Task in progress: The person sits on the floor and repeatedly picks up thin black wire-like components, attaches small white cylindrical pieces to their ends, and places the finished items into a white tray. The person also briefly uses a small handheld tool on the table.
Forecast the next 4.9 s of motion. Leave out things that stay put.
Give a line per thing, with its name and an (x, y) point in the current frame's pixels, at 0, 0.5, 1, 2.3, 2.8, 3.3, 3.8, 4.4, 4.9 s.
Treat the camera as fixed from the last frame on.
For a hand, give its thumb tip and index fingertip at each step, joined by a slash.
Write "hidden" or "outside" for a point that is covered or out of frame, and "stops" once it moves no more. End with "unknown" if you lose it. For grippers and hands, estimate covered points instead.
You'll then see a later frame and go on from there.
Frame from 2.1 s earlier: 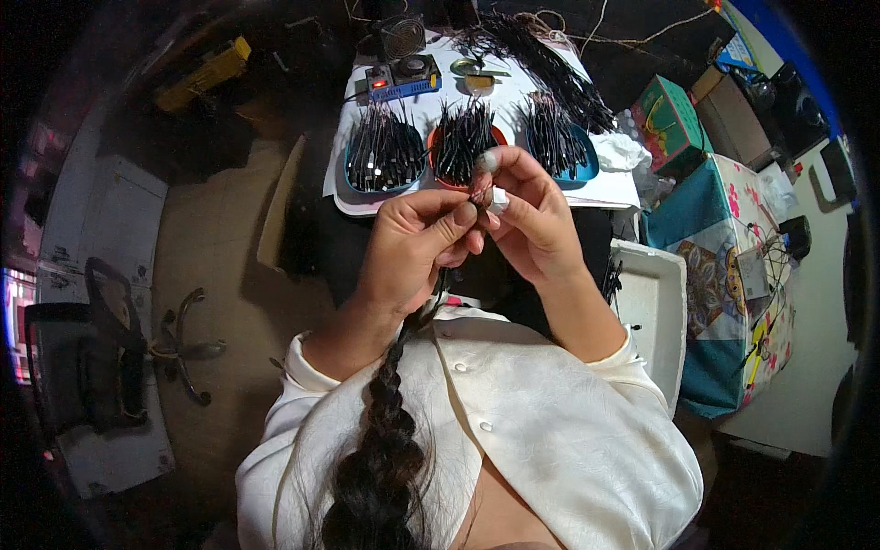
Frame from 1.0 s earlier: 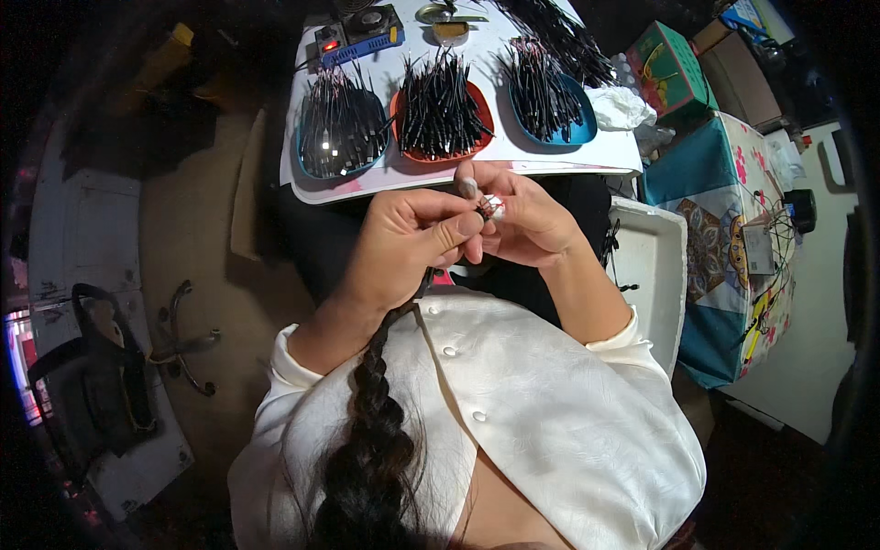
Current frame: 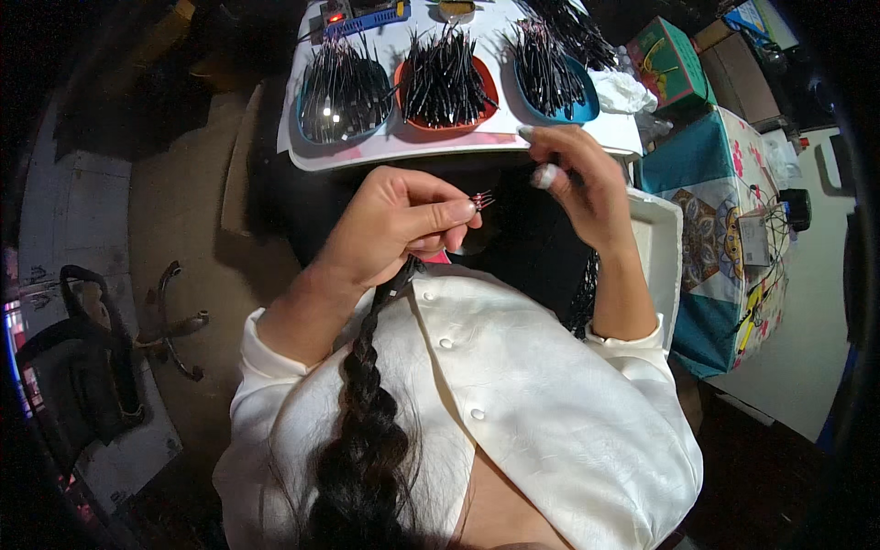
bundle of short black cables: (478, 202) (498, 211) (499, 215) (494, 212) (480, 232) (473, 225) (481, 233) (480, 240) (491, 247)
left hand: (467, 207)/(475, 217) (487, 213)/(493, 222) (486, 225)/(487, 215) (484, 228)/(485, 216) (466, 235)/(476, 227) (455, 226)/(472, 217) (460, 235)/(480, 228) (472, 242)/(483, 237) (479, 246)/(492, 244)
right hand: (537, 165)/(538, 142) (514, 216)/(520, 197) (525, 214)/(521, 205) (506, 218)/(507, 199) (498, 235)/(501, 217) (497, 236)/(501, 207) (504, 242)/(511, 215) (514, 244)/(518, 225) (504, 249)/(502, 241)

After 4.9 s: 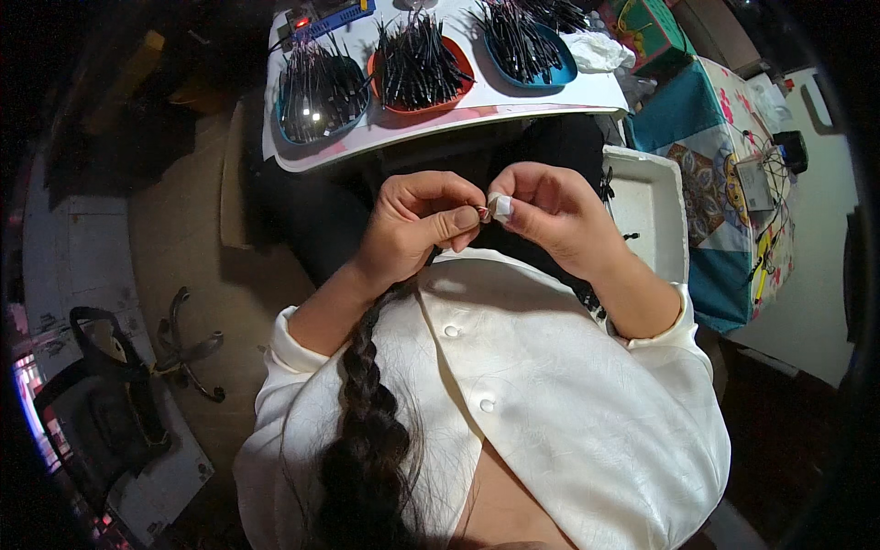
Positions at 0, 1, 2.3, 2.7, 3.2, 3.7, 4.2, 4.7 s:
bundle of short black cables: (483, 213) (491, 225) outside (395, 4) (396, 5) outside (311, 5) (321, 7)
left hand: (469, 214)/(483, 210) (475, 232)/(491, 218) (401, 3)/outside (394, 4)/(396, 1) (393, 6)/(396, 3) outside (309, 4)/(306, 1) (319, 6)/(316, 3)
right hand: (496, 213)/(493, 205) (506, 238)/(511, 215) (478, 135)/(466, 124) (478, 147)/(462, 135) (472, 158)/(459, 144) (469, 161)/(459, 146) (462, 158)/(453, 149) (463, 161)/(454, 152)

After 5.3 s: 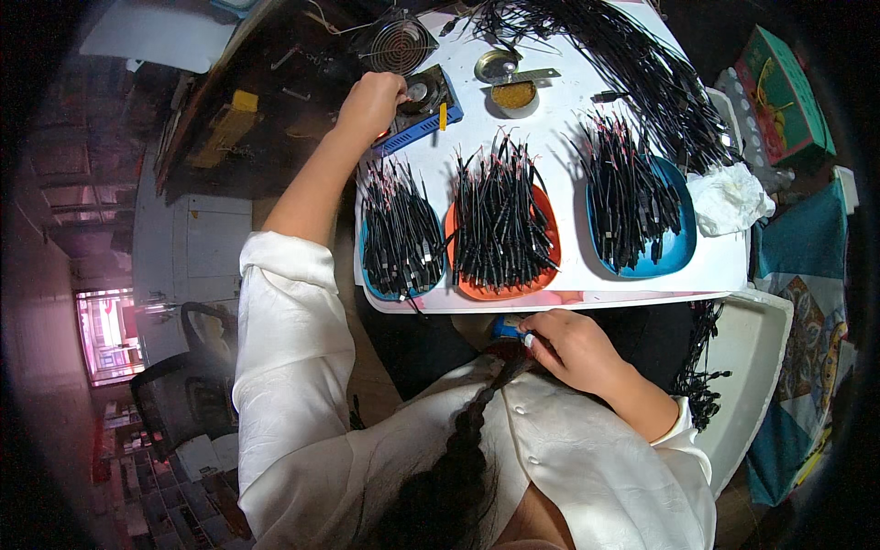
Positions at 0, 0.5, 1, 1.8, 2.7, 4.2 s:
bundle of short black cables: (406, 98) (399, 93) (601, 524) (685, 339) hidden hidden
left hand: (402, 98)/(401, 92) (392, 98)/(390, 89) outside (508, 363)/(518, 343) (435, 297)/(440, 283) (366, 248)/(380, 245)
right hand: (535, 343)/(529, 329) (535, 347)/(530, 332) (497, 477)/(511, 447) (686, 341)/(688, 341) (726, 326)/(727, 322) (466, 232)/(451, 222)

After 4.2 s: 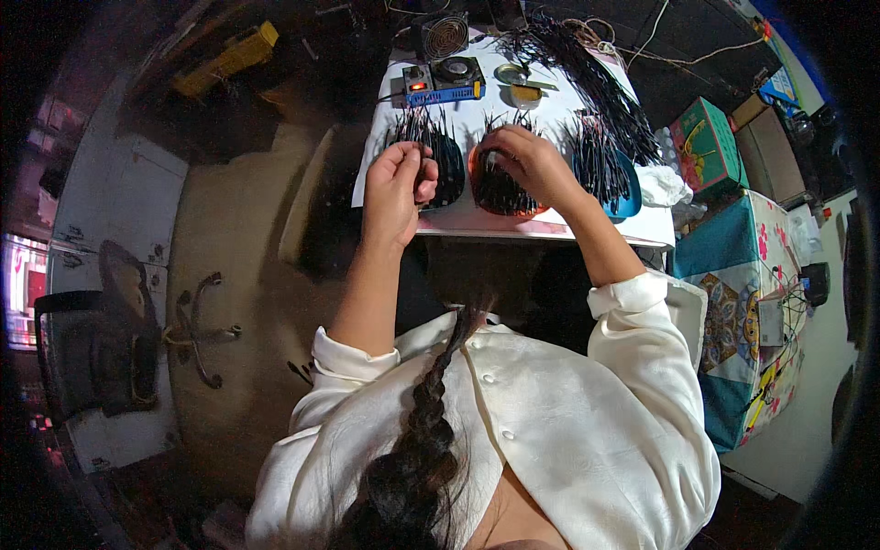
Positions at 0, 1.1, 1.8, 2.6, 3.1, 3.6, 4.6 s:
bundle of short black cables: (421, 155) (520, 228) (554, 248) (553, 264) (524, 262) (520, 270) (531, 290)
short black cable: hidden hidden hidden hidden hidden (620, 169) (561, 229)
left hand: (418, 146)/(429, 148) (520, 219)/(528, 226) (538, 251)/(553, 241) (542, 270)/(554, 263) (539, 239)/(547, 245) (539, 228)/(547, 228) (550, 229)/(560, 227)
right hand: (497, 158)/(488, 148) (542, 291)/(542, 278) (576, 249)/(569, 234) (575, 260)/(563, 252) (610, 195)/(609, 190) (610, 176)/(618, 181) (575, 238)/(576, 226)

